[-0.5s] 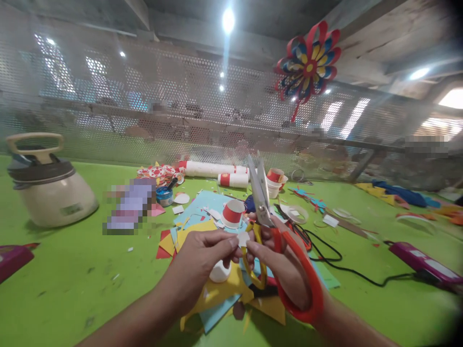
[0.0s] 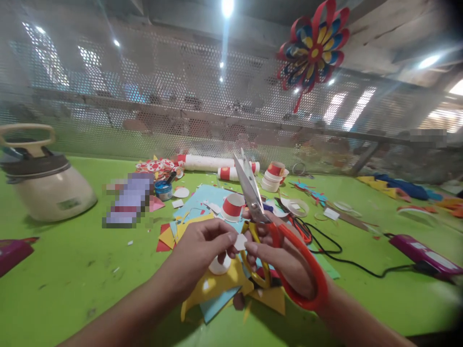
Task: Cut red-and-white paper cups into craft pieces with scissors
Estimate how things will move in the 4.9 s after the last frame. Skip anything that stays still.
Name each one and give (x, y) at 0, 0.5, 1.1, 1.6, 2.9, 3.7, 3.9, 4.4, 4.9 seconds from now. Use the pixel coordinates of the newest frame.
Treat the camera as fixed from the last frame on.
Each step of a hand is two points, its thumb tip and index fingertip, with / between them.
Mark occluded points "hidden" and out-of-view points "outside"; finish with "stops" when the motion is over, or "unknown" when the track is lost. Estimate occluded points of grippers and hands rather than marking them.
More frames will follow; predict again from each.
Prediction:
scissors with red and yellow handles: (265, 225) (266, 226) (268, 226) (266, 226) (257, 255) (258, 257) (258, 258) (259, 257) (263, 252)
small white paper disc: (241, 242) (238, 237) (241, 241) (242, 243) (225, 224) stops
left hand: (240, 232)/(241, 244) (240, 232)/(236, 240) (236, 243)/(240, 243) (245, 241)/(243, 249) (230, 220)/(225, 228) stops
right hand: (246, 243)/(243, 218) (251, 235)/(247, 220) (250, 241)/(248, 223) (249, 243)/(246, 220) (260, 279)/(245, 257) (256, 283)/(247, 266) (258, 284)/(246, 265) (260, 284)/(249, 265) (262, 269)/(252, 256)

